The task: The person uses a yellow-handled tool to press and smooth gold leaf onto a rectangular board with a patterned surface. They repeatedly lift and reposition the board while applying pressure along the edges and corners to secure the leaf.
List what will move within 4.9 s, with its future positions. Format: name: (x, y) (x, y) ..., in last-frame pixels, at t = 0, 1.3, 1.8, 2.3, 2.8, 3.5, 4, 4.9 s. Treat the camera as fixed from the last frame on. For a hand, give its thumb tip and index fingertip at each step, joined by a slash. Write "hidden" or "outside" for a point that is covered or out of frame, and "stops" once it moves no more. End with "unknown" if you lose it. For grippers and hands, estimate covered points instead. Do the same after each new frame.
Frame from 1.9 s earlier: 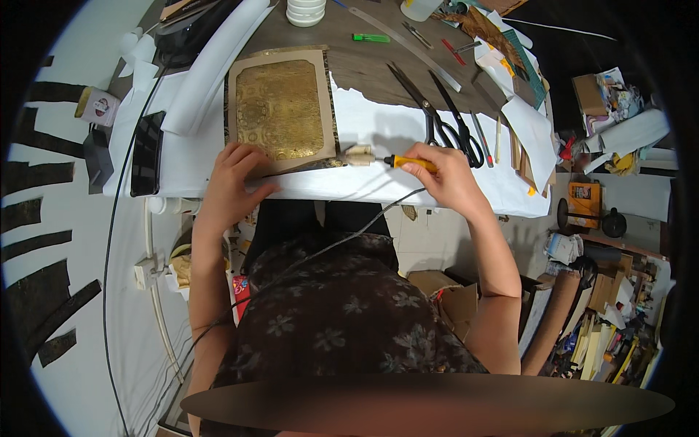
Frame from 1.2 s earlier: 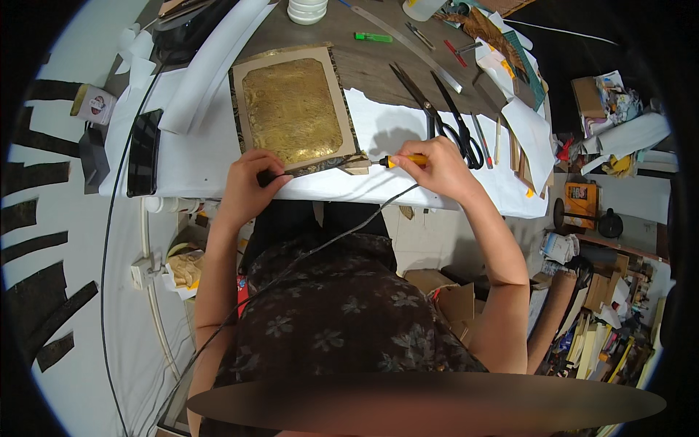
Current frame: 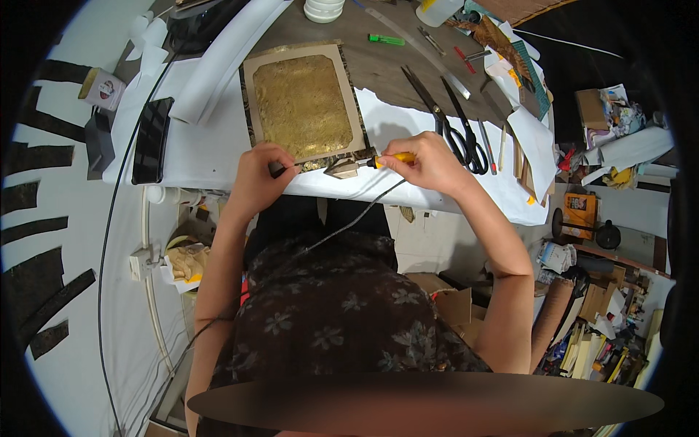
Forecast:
yellow-handled mini iron: (374, 162) (368, 161) (373, 151) (361, 158) (358, 154) (345, 166) (337, 171) (340, 175)
left hand: (294, 169)/(288, 167) (288, 178)/(281, 172) (302, 167)/(300, 168) (302, 167)/(301, 170) (297, 170)/(286, 173) (296, 168)/(287, 165) (281, 157)/(289, 154) (279, 146)/(280, 143)
right hand: (382, 161)/(389, 160) (377, 160)/(384, 158) (381, 149)/(389, 148) (368, 153)/(376, 152) (366, 153)/(374, 151) (354, 166)/(361, 162) (347, 171)/(360, 170) (351, 178)/(356, 179)

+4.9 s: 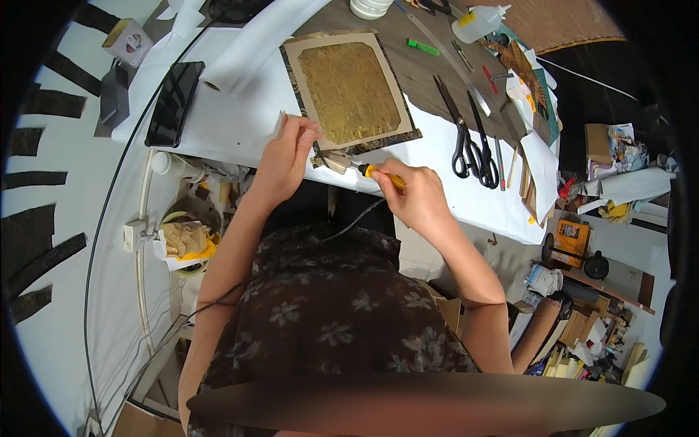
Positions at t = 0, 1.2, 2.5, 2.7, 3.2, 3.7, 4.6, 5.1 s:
gold and black patterned board: (349, 92) (351, 93) (368, 119) (371, 118) (425, 29) (381, 57) (264, 50) (289, 26)
yellow-handled mini iron: (366, 169) (415, 151) (423, 140) (426, 141) (491, 168) (509, 112) (433, 179) (428, 179)
left hand: (310, 131)/(310, 129) (321, 157)/(317, 136) (336, 75)/(317, 73) (348, 71)/(323, 63) (392, 0)/outside (380, 174)/(388, 182) (369, 118)/(347, 86) (383, 135)/(367, 82)
right hand: (377, 174)/(381, 176) (422, 155)/(424, 154) (427, 149)/(416, 151) (427, 151)/(418, 154) (485, 177)/(472, 171) (446, 115)/(476, 121) (437, 190)/(439, 189) (434, 191)/(432, 197)

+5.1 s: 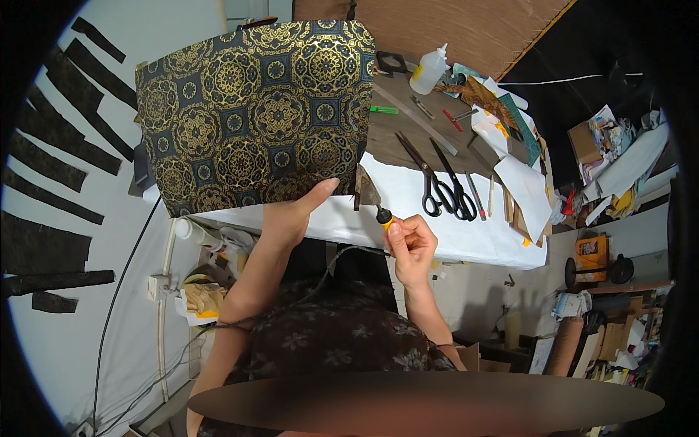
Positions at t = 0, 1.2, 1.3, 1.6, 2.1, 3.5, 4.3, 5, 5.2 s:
gold and black patterned board: (256, 118) (276, 117) (278, 118) (283, 124) (290, 149) (286, 196) (277, 204) (301, 200) (243, 140)
yellow-handled mini iron: (384, 216) (394, 211) (394, 210) (395, 207) (432, 153) (396, 211) (389, 207) (407, 144) (445, 158)
left hand: (331, 185)/(314, 148) (337, 197)/(330, 168) (337, 198)/(331, 169) (339, 202)/(331, 172) (345, 229)/(339, 194) (318, 164)/(301, 152) (316, 170)/(302, 155) (320, 179)/(316, 162) (247, 106)/(242, 101)
right hand: (391, 225)/(392, 231) (403, 221)/(400, 221) (403, 221)/(400, 222) (406, 214)/(399, 217) (375, 187)/(411, 164) (401, 218)/(402, 210) (394, 213)/(393, 207) (376, 185)/(390, 173) (410, 188)/(425, 178)

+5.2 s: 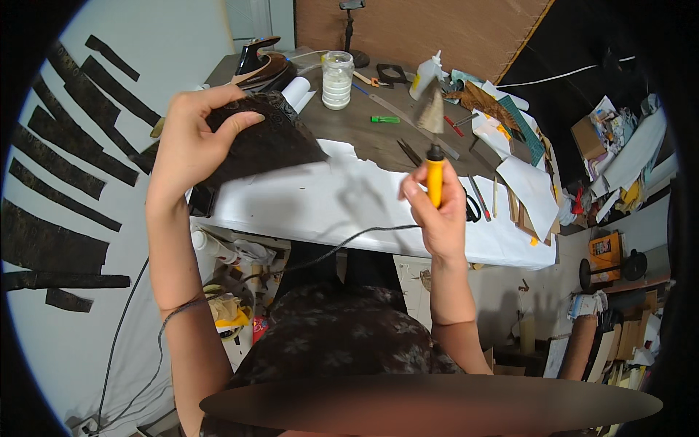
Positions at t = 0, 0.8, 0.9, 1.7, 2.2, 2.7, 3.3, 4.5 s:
gold and black patterned board: (249, 147) (240, 134) (243, 135) (274, 202) (272, 210) (275, 214) (273, 209) (337, 183)
yellow-handled mini iron: (435, 155) (370, 136) (379, 135) (419, 132) (380, 183) (381, 188) (380, 189) (398, 240)
left hand: (252, 118)/(248, 114) (300, 189)/(303, 180) (305, 185)/(300, 181) (303, 164)/(299, 149) (303, 163)/(292, 153) (306, 165)/(293, 149) (303, 163)/(291, 143) (318, 233)/(323, 227)
right hand: (404, 185)/(417, 175) (345, 195)/(365, 168) (346, 193)/(370, 166) (415, 149)/(398, 151) (387, 192)/(388, 186) (388, 197)/(387, 194) (391, 198)/(388, 196) (405, 242)/(411, 238)

